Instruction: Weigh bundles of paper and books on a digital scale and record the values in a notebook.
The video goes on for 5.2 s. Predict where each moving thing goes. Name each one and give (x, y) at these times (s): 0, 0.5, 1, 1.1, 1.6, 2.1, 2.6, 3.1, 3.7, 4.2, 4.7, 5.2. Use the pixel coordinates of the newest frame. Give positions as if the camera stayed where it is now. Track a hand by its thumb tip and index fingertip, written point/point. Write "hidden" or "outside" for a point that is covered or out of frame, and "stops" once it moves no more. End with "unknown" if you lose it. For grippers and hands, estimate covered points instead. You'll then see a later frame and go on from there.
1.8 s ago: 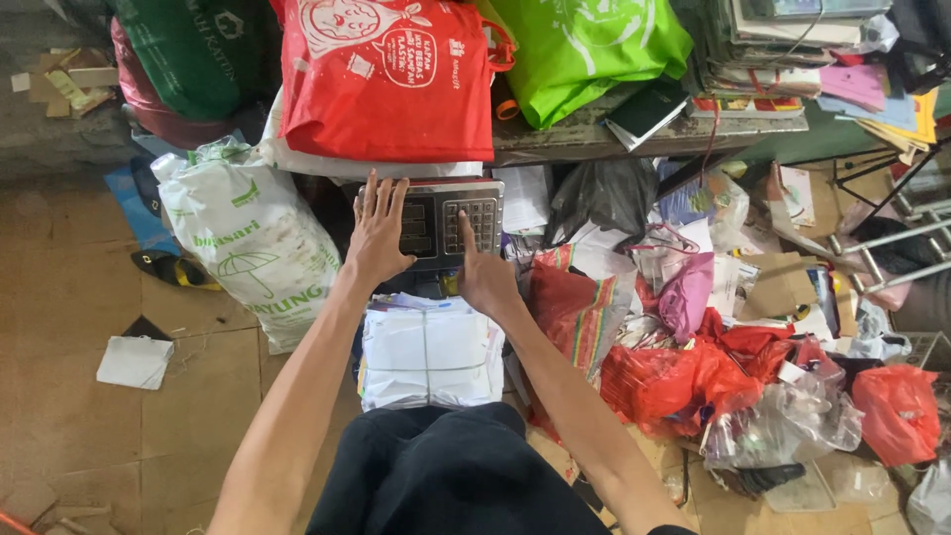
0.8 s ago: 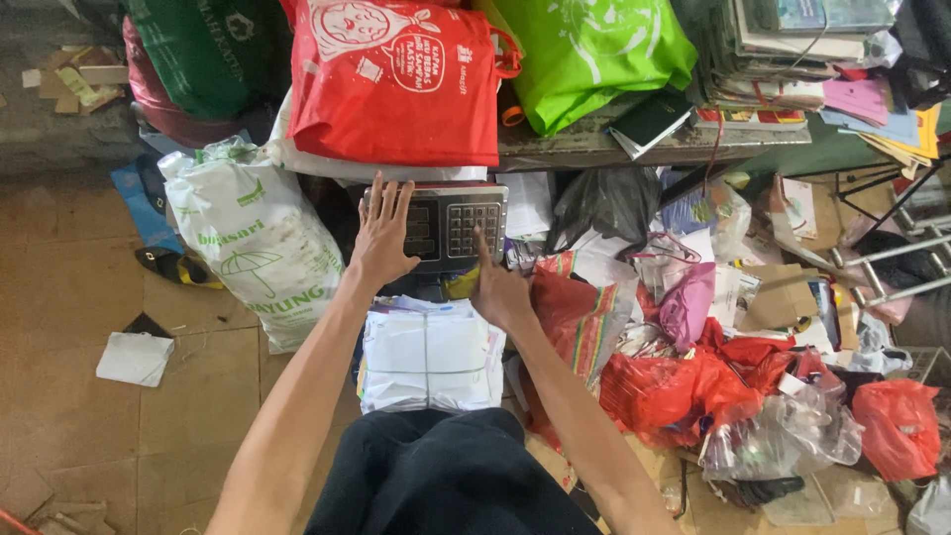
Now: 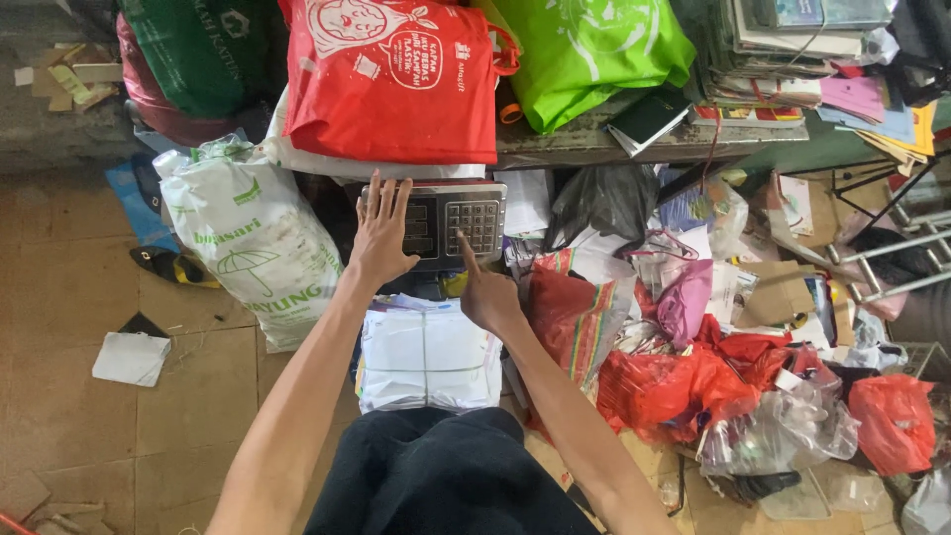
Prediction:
black-covered lined notebook: (649, 120) (649, 120) (649, 120) (649, 120) (645, 89) (635, 101) (692, 92) (680, 232) (490, 522) outside outside outside
blue pencil: hidden hidden hidden hidden hidden hidden hidden (571, 274) (494, 428) (483, 468) (536, 494) (597, 525)
left hand: (415, 258)/(406, 181) (431, 252)/(400, 192) (438, 197)/(403, 171) (476, 187)/(453, 158) (572, 209)/(554, 178) (580, 170)/(560, 149) (610, 165)/(563, 136) (518, 254)/(544, 253) (418, 392)/(461, 379) (393, 392)/(444, 372) (405, 394)/(447, 363) (407, 404)/(459, 388)
right hand: (471, 282)/(472, 226) (482, 289)/(504, 235) (572, 254)/(581, 243) (573, 227)/(579, 222) (597, 139)/(586, 152) (587, 154)/(586, 163) (591, 203)/(589, 203) (644, 288)/(652, 260) (536, 467)/(497, 448) (509, 502)/(464, 458) unknown

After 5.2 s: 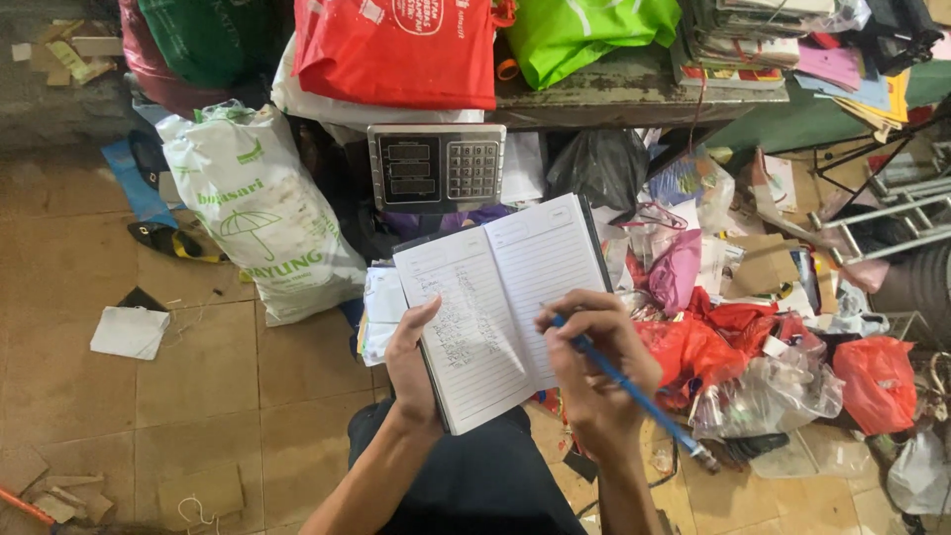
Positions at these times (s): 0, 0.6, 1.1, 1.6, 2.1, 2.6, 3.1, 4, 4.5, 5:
black-covered lined notebook: (502, 309) (534, 312) (534, 313) (535, 317) (528, 314) stops
blue pencil: (630, 389) (589, 433) (581, 451) (576, 459) (573, 458) (571, 457) stops
left hand: (428, 301)/(477, 297) (475, 332)/(512, 344) (455, 313)/(498, 303) (430, 298)/(488, 294) (414, 296)/(484, 287) (413, 294)/(487, 287) (413, 293)/(486, 283) (410, 297)/(478, 291) stops
right hand: (553, 336)/(563, 332) (504, 374)/(524, 379) (485, 394)/(509, 412) (481, 400)/(509, 421) (477, 398)/(505, 419) (476, 398)/(505, 418) (474, 396)/(503, 422) (475, 400)/(507, 424) stops

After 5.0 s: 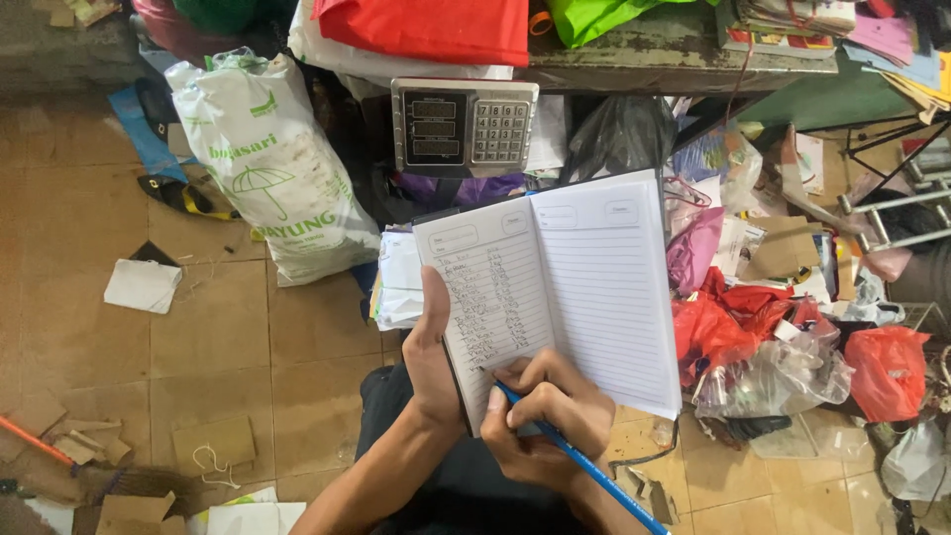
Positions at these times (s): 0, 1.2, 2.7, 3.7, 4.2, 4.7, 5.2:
blue pencil: (580, 459) (584, 459) (642, 457) (665, 425) (701, 429) (718, 430) (712, 463)
left hand: (422, 276)/(493, 269) (420, 276)/(494, 270) (424, 281)/(501, 272) (421, 274)/(497, 258) (427, 278)/(504, 264) (435, 279)/(509, 267) (436, 281)/(510, 276)
right hand: (493, 388)/(525, 416) (497, 385)/(530, 416) (534, 382)/(562, 399) (593, 350)/(600, 350) (603, 347)/(614, 352) (613, 349)/(625, 352) (594, 374)/(606, 381)

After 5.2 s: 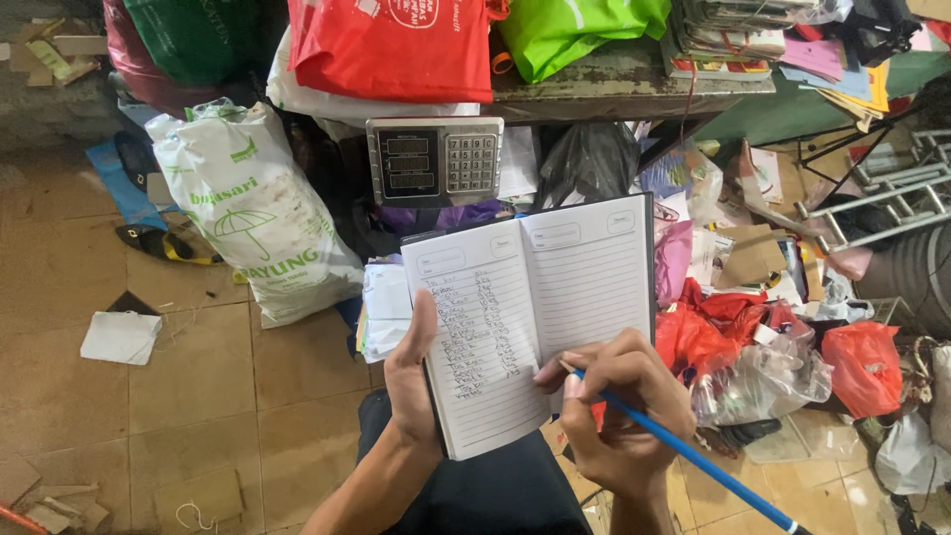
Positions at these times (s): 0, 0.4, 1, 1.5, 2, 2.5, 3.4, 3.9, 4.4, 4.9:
black-covered lined notebook: (532, 320) (535, 320) (543, 308) (534, 303) (535, 306) (529, 307) (517, 304) (512, 301) stops
blue pencil: (681, 449) (707, 433) (633, 432) (612, 437) (609, 438) (604, 442) (589, 442) stops
left hand: (418, 300)/(488, 292) (423, 300)/(495, 289) (434, 287)/(501, 280) (455, 310)/(501, 292) (453, 318)/(504, 297) (446, 321)/(497, 300) (433, 317)/(487, 296) (427, 316)/(477, 295) stops
right hand: (570, 377)/(581, 381) (590, 357)/(604, 359) (549, 365)/(571, 375) (526, 372)/(546, 382) (522, 377)/(547, 391) (515, 378)/(541, 395) (501, 372)/(524, 391) stops

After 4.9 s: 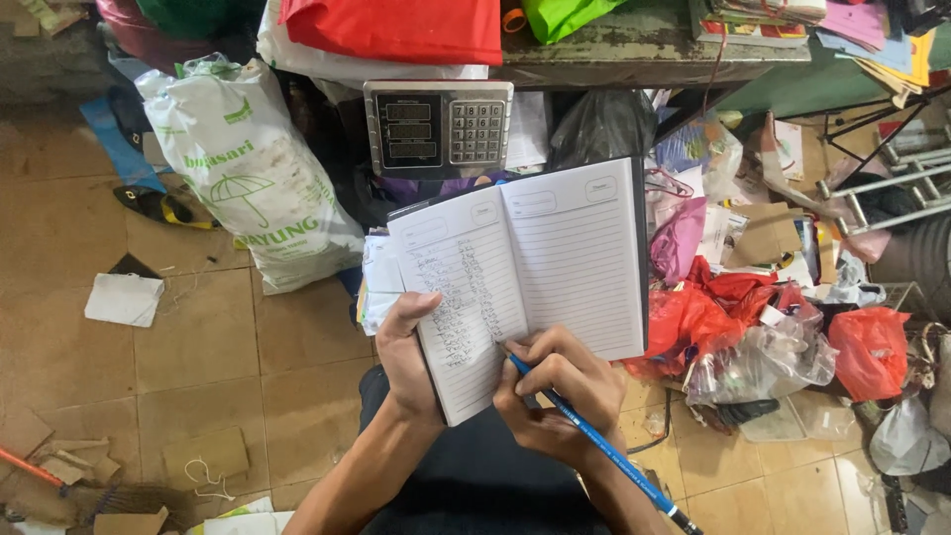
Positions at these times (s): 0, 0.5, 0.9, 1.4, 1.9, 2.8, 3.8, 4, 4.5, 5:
black-covered lined notebook: (519, 282) (521, 282) (525, 284) (527, 284) (637, 288) (698, 130) (684, 6) (681, 38) stops
blue pencil: (599, 438) (599, 437) (590, 440) (575, 358) (546, 293) hidden hidden hidden hidden hidden
tied bundle of white paper: (380, 276) (380, 276) (380, 276) (380, 276) (380, 276) (380, 276) (446, 266) (458, 260) (448, 259) (447, 278)
left hand: (427, 296)/(481, 273) (427, 294)/(480, 277) (431, 295)/(480, 278) (446, 281)/(489, 270) (481, 274)/(517, 273) (580, 195)/(569, 190) (433, 295)/(422, 291) (432, 301)/(428, 283) (414, 319)/(416, 294) (389, 335)/(391, 319)
right hand: (507, 362)/(532, 382) (508, 359)/(535, 381) (511, 364)/(536, 386) (570, 308)/(551, 287) (617, 306)/(672, 225) (608, 222)/(612, 216) (648, 73)/(663, 94) (622, 141)/(632, 151) (442, 313)/(449, 295) (435, 316)/(447, 297)

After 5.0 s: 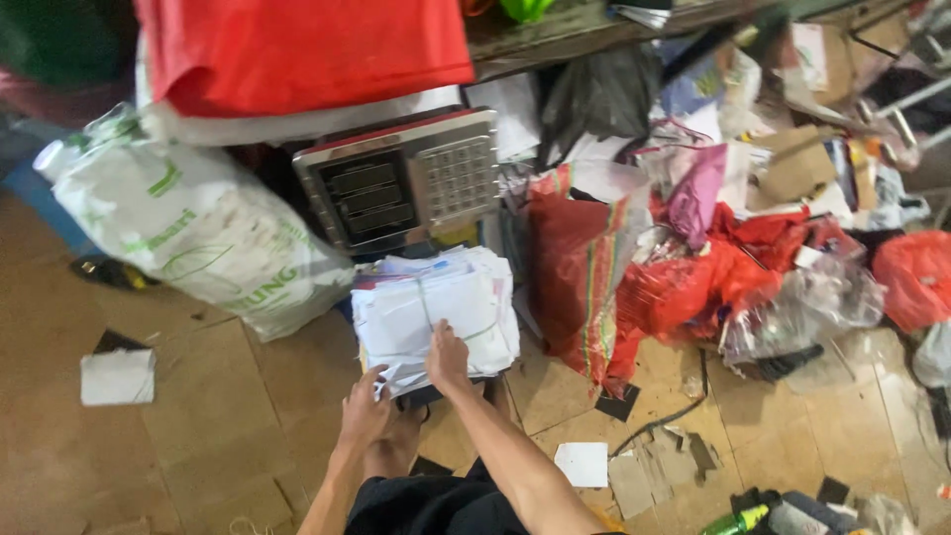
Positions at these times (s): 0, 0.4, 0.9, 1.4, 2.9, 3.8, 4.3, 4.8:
tied bundle of white paper: (434, 320) (436, 314) (494, 379) (563, 317) outside outside outside hidden
left hand: (386, 385)/(384, 366) (392, 378)/(388, 358) (427, 372)/(414, 351) (504, 316)/(471, 313) (215, 21)/outside (319, 322)/(335, 302) (388, 332)/(386, 322) (427, 348)/(424, 320)
right hand: (432, 349)/(441, 325) (429, 357)/(431, 364) (487, 377)/(495, 391) (555, 315)/(560, 330) outside outside (491, 179)/(469, 173) (464, 345)/(463, 334)

